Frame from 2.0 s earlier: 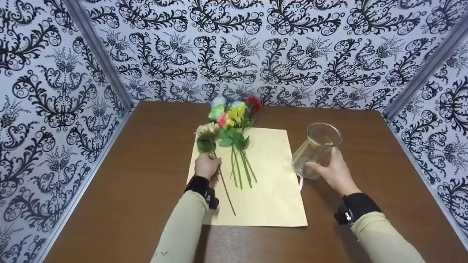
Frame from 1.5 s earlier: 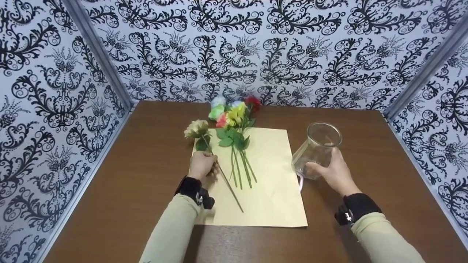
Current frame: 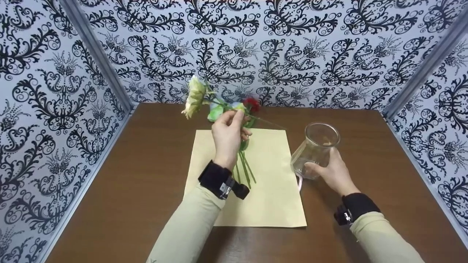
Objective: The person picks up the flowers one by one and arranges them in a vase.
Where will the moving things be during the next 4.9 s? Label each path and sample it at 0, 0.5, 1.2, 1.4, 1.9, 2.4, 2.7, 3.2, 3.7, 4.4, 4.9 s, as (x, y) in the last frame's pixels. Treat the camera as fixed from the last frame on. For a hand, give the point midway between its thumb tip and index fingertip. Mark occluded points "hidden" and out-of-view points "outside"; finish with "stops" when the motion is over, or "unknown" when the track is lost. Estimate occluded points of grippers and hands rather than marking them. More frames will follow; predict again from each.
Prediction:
cream sunflower: (196, 96) (215, 87) (256, 89) (269, 91) (295, 102) stops
left hand: (245, 114) (265, 109) (291, 120) (299, 124) (303, 132) (296, 138) (287, 136) (255, 144) (233, 152) (238, 161) (239, 159)

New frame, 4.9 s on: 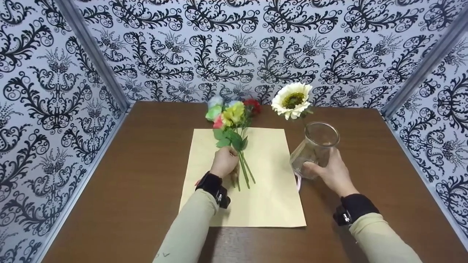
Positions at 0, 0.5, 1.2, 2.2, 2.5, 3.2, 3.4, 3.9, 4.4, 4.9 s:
red carnation: (252, 106) (248, 93) (245, 90) (250, 124) (253, 124) (253, 124) (254, 124) (269, 114) (262, 87) (217, 82)
yellow flower: (233, 113) (232, 115) (231, 113) (236, 115) (236, 115) (236, 115) (236, 115) (245, 114) (237, 114) (237, 114)
left hand: (238, 159) (249, 158) (256, 161) (255, 187) (241, 187) (252, 157) (250, 159) (253, 153) (259, 143) (255, 135)

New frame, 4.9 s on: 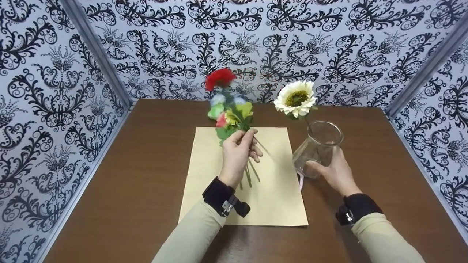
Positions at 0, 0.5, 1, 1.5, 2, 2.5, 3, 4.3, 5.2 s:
red carnation: (220, 80) (192, 92) (200, 94) (226, 89) (234, 90) (225, 76) (246, 85) (273, 87) (273, 87)
left hand: (257, 134) (258, 124) (269, 120) (289, 124) (293, 126) (283, 119) (298, 126) (309, 134) (251, 141)

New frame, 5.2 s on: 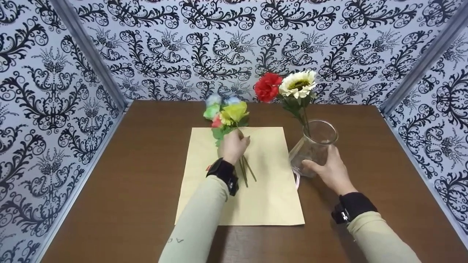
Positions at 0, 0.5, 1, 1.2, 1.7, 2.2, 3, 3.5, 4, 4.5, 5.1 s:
light green rose: (211, 112) (211, 112) (211, 112) (210, 114) (207, 116) (207, 119) (209, 119) (209, 119) (207, 119) (203, 122) (208, 124)
yellow flower: (233, 113) (233, 113) (233, 113) (235, 114) (250, 122) (250, 126) (249, 126) (249, 126) (249, 126) (251, 129) (254, 132)
pink rose: (216, 121) (216, 121) (216, 121) (217, 121) (221, 120) (221, 123) (219, 127) (219, 127) (220, 125) (224, 121) (226, 128)
pale blue flowers: (223, 102) (223, 102) (223, 102) (223, 103) (226, 106) (223, 108) (223, 109) (223, 109) (223, 109) (225, 109) (227, 113)
flat pale yellow paper bag: (240, 175) (240, 175) (240, 175) (240, 177) (239, 182) (240, 186) (240, 186) (240, 186) (240, 186) (240, 188) (242, 193)
left hand: (247, 141) (228, 151) (224, 162) (223, 162) (223, 158) (225, 158) (232, 162) (225, 164) (224, 157) (225, 154) (231, 157)

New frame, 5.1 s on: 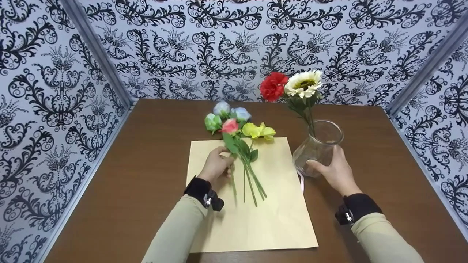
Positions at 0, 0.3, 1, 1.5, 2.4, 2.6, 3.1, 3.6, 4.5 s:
light green rose: (213, 123) (216, 122) (218, 122) (206, 129) (198, 117) (195, 115) (183, 111) (167, 105) (166, 100)
left hand: (235, 156) (234, 159) (243, 157) (237, 160) (211, 149) (211, 148) (207, 144) (202, 136) (211, 131)

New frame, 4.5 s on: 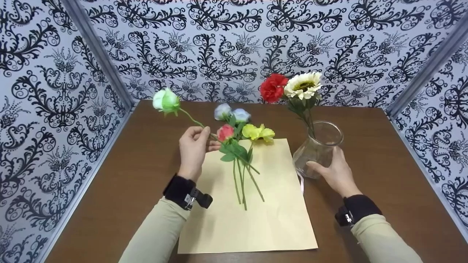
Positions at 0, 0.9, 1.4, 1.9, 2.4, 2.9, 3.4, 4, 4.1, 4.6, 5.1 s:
cream sunflower: (303, 87) (303, 87) (303, 87) (303, 87) (303, 87) (303, 87) (303, 87) (303, 87) (303, 87) (313, 81) (312, 81)
red carnation: (273, 88) (273, 88) (273, 88) (273, 88) (273, 88) (273, 88) (273, 88) (273, 88) (273, 88) (287, 69) (286, 71)
light green rose: (167, 102) (189, 93) (194, 91) (204, 87) (227, 78) (248, 75) (253, 85) (261, 95) (262, 95) (272, 82) (273, 84)
left hand: (211, 132) (241, 125) (253, 116) (265, 112) (279, 113) (291, 117) (297, 120) (303, 124) (303, 124) (306, 118) (304, 127)

